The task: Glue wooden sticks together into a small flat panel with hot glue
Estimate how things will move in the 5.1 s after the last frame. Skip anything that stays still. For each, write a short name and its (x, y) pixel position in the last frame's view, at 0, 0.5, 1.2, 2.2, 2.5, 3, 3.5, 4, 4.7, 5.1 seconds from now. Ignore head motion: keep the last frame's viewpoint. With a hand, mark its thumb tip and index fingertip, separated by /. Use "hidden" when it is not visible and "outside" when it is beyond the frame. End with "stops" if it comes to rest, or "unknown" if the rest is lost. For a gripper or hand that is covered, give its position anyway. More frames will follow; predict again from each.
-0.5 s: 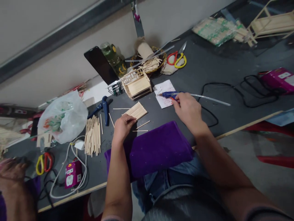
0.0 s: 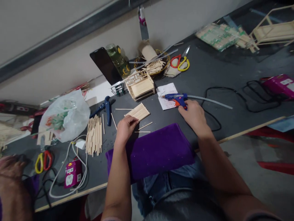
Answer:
blue hot glue gun: (178, 99) (171, 106) (170, 112) (170, 111) (170, 112) (169, 113) (146, 122) stops
long wooden stick: (131, 112) (131, 112) (120, 108) (121, 109) (121, 109) (121, 110) (110, 112) (110, 111) (110, 111) (112, 111)
left hand: (138, 121)/(139, 122) (138, 122)/(139, 122) (121, 116)/(121, 116) (122, 116)/(122, 117) (122, 116)/(122, 117) (122, 116)/(122, 117) (113, 116)/(113, 117) (112, 116)/(113, 117) (113, 116)/(113, 117) (115, 116)/(115, 117)
right hand: (181, 105)/(182, 104) (168, 117)/(169, 109) (167, 120)/(168, 114) (166, 119)/(169, 113) (166, 121)/(169, 115) (166, 121)/(169, 116) (146, 130)/(147, 124) (144, 130)/(148, 125) (145, 130)/(149, 126) (145, 130)/(149, 127)

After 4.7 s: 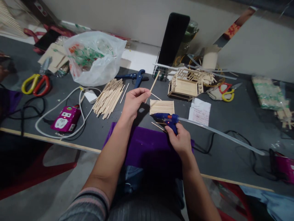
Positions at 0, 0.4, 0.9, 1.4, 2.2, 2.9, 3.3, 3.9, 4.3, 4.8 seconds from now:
blue hot glue gun: (168, 120) (168, 120) (215, 116) (207, 116) stops
long wooden stick: (153, 85) (155, 87) (163, 106) (164, 105) (164, 107) (165, 109) (158, 113) (157, 114) (158, 114) (163, 114)
left hand: (151, 92)/(150, 94) (152, 94)/(151, 95) (155, 105)/(157, 108) (159, 111)/(159, 114) (159, 112)/(159, 114) (157, 107)/(157, 107) (146, 115)/(148, 110) (150, 115)/(152, 112) stops
right hand: (167, 126)/(168, 124) (168, 127)/(169, 125) (212, 121)/(209, 128) (210, 118)/(212, 119) (190, 114)/(186, 113) (181, 114)/(177, 113) (164, 113)/(161, 113) (163, 114)/(160, 115) (168, 112)/(164, 112) (181, 112)/(178, 110)

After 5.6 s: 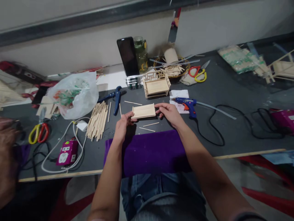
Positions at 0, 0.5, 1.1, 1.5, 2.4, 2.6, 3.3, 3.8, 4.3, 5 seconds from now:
left hand: (123, 114)/(134, 113) (119, 108)/(132, 113) (137, 112)/(135, 111) (136, 113)/(134, 114) (135, 115)/(134, 114) (135, 115)/(134, 113) (135, 115)/(134, 113) (134, 113)/(133, 113) stops
right hand: (158, 107)/(154, 107) (155, 109)/(154, 106) (155, 109)/(154, 109) (154, 104)/(151, 99) (143, 110)/(140, 106) (144, 109)/(141, 106) (157, 103)/(150, 98) (151, 106)/(151, 101) stops

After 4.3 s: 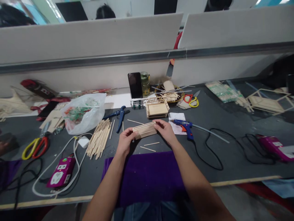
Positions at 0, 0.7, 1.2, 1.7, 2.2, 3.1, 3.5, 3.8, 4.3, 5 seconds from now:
left hand: (139, 132)/(136, 130) (138, 131)/(136, 130) (138, 131)/(135, 129) (136, 132)/(136, 129) (133, 137)/(138, 134) (135, 136)/(137, 132) (131, 130)/(132, 128) (127, 129)/(129, 127) (120, 127)/(124, 127) (120, 130)/(120, 127)
right hand: (154, 125)/(152, 121) (154, 125)/(152, 122) (154, 125)/(152, 122) (157, 127)/(154, 124) (160, 130)/(155, 127) (160, 129)/(156, 125) (157, 130)/(154, 126) (156, 131)/(154, 126) (151, 136)/(151, 137) (139, 125)/(139, 124)

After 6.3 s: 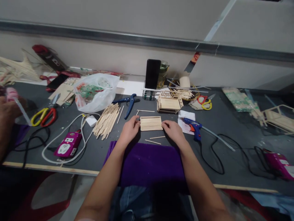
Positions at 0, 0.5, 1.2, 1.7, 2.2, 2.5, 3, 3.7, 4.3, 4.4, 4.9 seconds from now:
long wooden stick: (137, 113) (137, 113) (134, 119) (107, 106) (116, 115) (119, 115) (112, 105) (151, 121) (157, 127) stops
short wooden stick: (158, 137) (154, 138) (144, 136) (133, 122) (117, 128) stops
short wooden stick: (153, 142) (153, 142) (144, 139) (133, 134) (119, 127) stops
left hand: (138, 124)/(141, 117) (124, 117)/(124, 115) (130, 124)/(130, 126) (112, 113)/(110, 112) (114, 122)/(116, 121) (117, 120)/(118, 122) (112, 115)/(113, 116) (141, 123)/(143, 123) (146, 127)/(148, 127) (145, 127)/(147, 126) (143, 128)/(143, 127)
right hand: (164, 124)/(161, 126) (160, 136)/(159, 138) (149, 138)/(149, 140) (134, 124)/(132, 122) (130, 133)/(130, 129) (141, 142)/(137, 137) (134, 140)/(130, 133) (168, 123)/(167, 122) (168, 127)/(167, 128) stops

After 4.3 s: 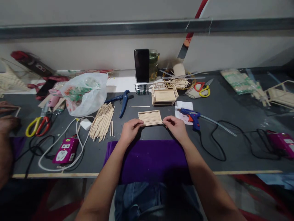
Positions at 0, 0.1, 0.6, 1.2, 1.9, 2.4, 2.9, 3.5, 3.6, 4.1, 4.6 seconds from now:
left hand: (142, 124)/(144, 124) (141, 124)/(142, 123) (138, 125)/(139, 124) (139, 126)/(140, 125) (139, 125)/(140, 125) (140, 125)/(140, 125) (139, 125)/(140, 125) (139, 125)/(140, 125) (139, 125)/(140, 125) (139, 125)/(140, 125) (150, 125)/(150, 125)

